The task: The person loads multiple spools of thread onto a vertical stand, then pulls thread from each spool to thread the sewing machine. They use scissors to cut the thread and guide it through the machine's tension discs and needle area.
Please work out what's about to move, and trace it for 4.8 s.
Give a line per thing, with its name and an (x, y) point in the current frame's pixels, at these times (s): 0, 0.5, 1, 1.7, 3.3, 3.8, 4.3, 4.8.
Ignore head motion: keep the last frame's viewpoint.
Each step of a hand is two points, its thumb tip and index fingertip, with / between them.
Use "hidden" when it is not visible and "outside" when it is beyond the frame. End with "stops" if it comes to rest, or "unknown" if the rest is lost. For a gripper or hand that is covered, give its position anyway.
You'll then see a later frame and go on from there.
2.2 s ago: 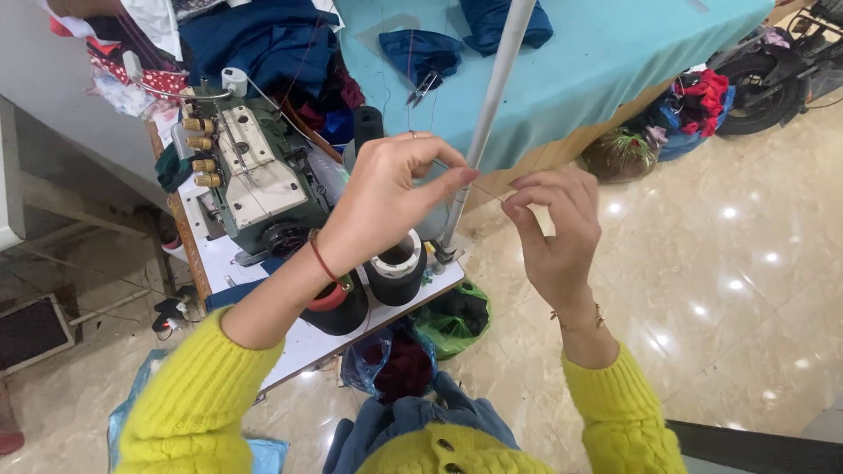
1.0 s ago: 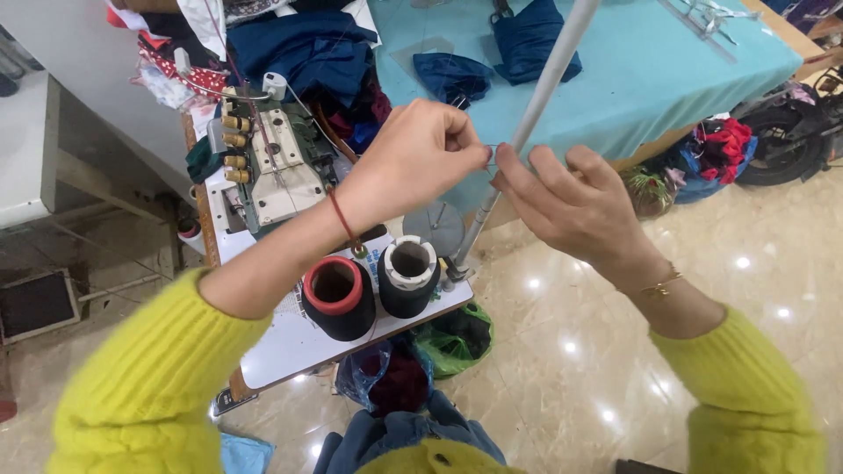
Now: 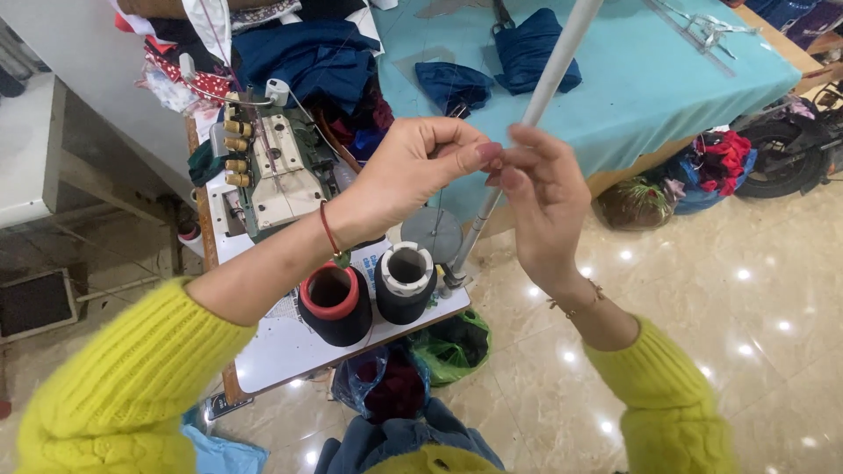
black thread cone with purple and white core: hidden hidden hidden hidden (304, 299) (318, 305) (240, 319) (79, 443)
left hand: (491, 146)/(497, 157) (462, 136)/(458, 148) (450, 194)/(450, 168) (364, 409)/(367, 401) unknown
right hand: (508, 173)/(512, 144) (574, 160)/(564, 163) (566, 201)/(552, 187) (476, 280)/(483, 269) (298, 304)/(309, 295) (303, 311)/(322, 313) (235, 340)/(241, 332) outside/(47, 459)

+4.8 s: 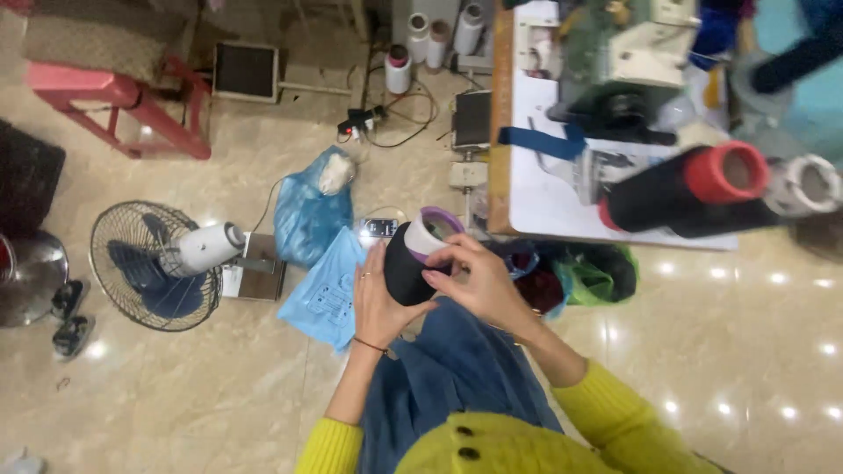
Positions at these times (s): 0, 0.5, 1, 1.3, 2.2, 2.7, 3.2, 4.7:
black thread cone with purple and white core: (420, 257) (674, 347) outside outside outside outside outside outside
left hand: (437, 304)/(382, 241) (665, 391)/(611, 288) outside outside outside outside outside outside
right hand: (426, 279)/(425, 262) outside/(811, 323) outside outside outside outside outside outside

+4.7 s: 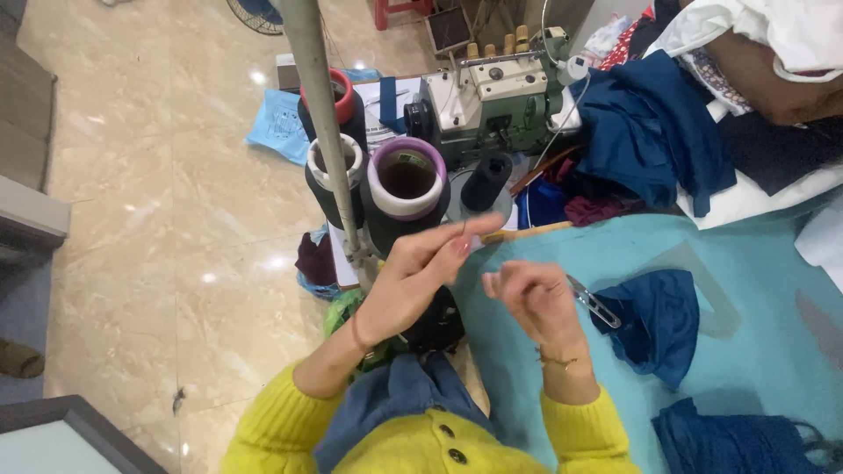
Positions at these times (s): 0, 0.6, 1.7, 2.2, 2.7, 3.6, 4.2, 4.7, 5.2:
thin black thread strand: (483, 258) (475, 207) hidden (490, 208) (499, 166) (478, 195) (476, 171) (487, 148) (500, 137)
left hand: (460, 238)/(493, 230) (474, 184)/(455, 210) (501, 240)/(492, 250) (466, 171)/(479, 221) (461, 161)/(492, 172) (458, 168)/(478, 149) (474, 158)/(484, 152) (469, 144)/(452, 149) (481, 127)/(496, 132)
right hand: (535, 276)/(510, 302) (489, 190)/(500, 239) (459, 271)/(461, 280) (491, 213)/(495, 210) (511, 202)/(505, 168) (476, 217)/(482, 221) (461, 184)/(468, 189) (502, 151)/(495, 154) (454, 190)/(485, 176)

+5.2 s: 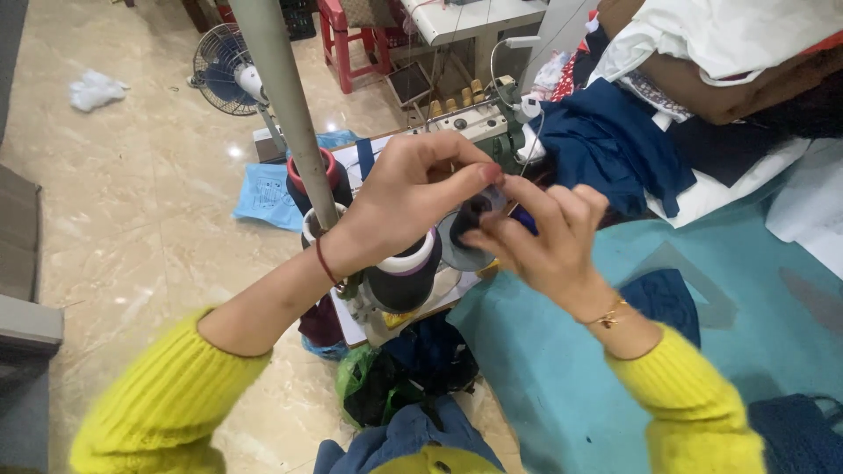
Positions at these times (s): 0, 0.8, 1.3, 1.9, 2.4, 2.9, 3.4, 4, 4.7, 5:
thin black thread strand: (501, 179) (496, 205) (503, 213) (508, 219) (517, 203) (514, 202) hidden hidden hidden hidden
left hand: (484, 174)/(497, 176) (483, 200)/(493, 197) (468, 234)/(478, 191) (479, 235)/(485, 216) (477, 209)/(468, 205) (468, 198)/(460, 192) (475, 242)/(498, 196) (347, 380)/(333, 384) (304, 422)/(302, 422) (353, 429)/(353, 420)
right hand: (466, 231)/(490, 214) (523, 186)/(513, 200) (551, 194)/(536, 210) (579, 190)/(566, 197) (594, 203)/(582, 209) (576, 212)/(564, 230) (546, 258)/(545, 250) (344, 383)/(332, 368) (293, 428)/(302, 422) (348, 431)/(356, 426)

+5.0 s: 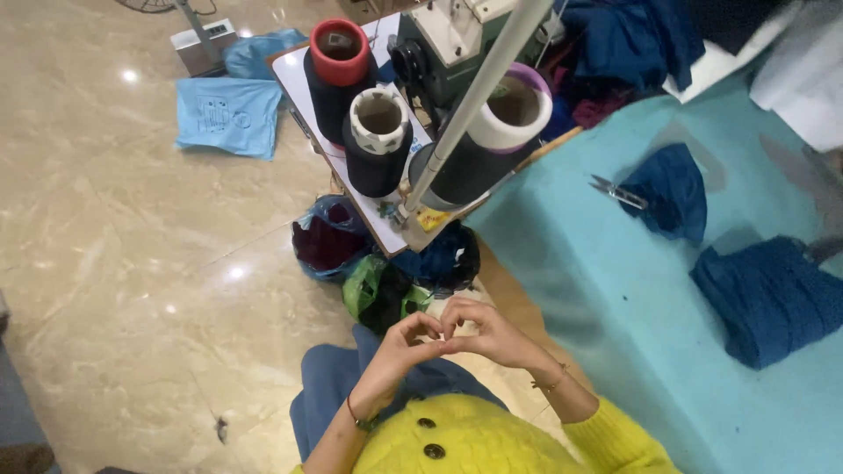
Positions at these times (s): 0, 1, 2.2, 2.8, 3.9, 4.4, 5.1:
small metal thread snips: (619, 194) (602, 219) (63, 160) outside outside outside outside
left hand: (444, 343)/(441, 335) (307, 285)/(296, 280) (73, 181)/(98, 165) outside outside outside outside
right hand: (444, 347)/(451, 341) (592, 220)/(602, 209) (52, 179)/(51, 168) outside outside outside outside

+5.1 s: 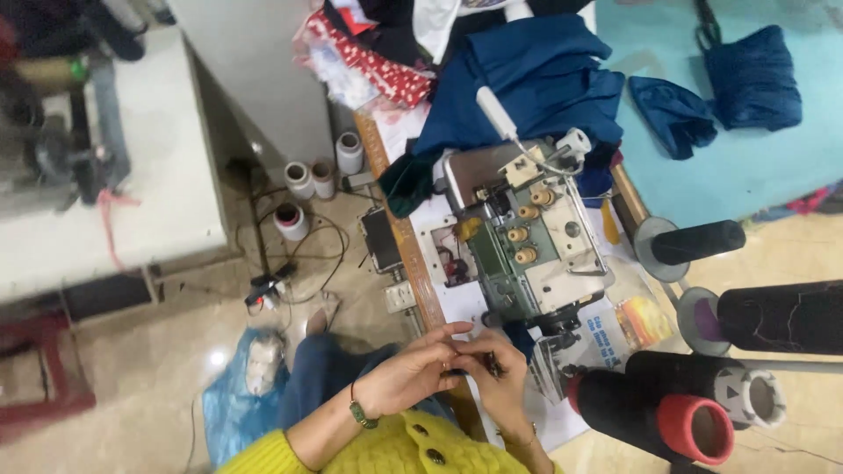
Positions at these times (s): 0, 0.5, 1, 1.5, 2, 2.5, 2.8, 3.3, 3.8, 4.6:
small metal thread snips: (491, 365) (408, 267) (436, 227) (478, 246) (494, 242) (500, 233) (598, 162) (613, 163) hidden hidden
left hand: (448, 355)/(469, 327) (368, 245)/(409, 227) (412, 189)/(410, 148) (467, 221)/(480, 181) (482, 231)/(502, 201) (476, 224)/(512, 211) (475, 210)/(493, 210) (475, 189)/(486, 190) (473, 205)/(483, 206) (472, 210)/(472, 205)
right hand: (458, 363)/(459, 354) (376, 269)/(385, 263) (412, 205)/(418, 210) (455, 221)/(477, 211) (477, 215)/(486, 206) (469, 211)/(480, 219) (584, 173)/(590, 155) (611, 176)/(614, 161) (490, 457)/(487, 448) (476, 408)/(486, 388)

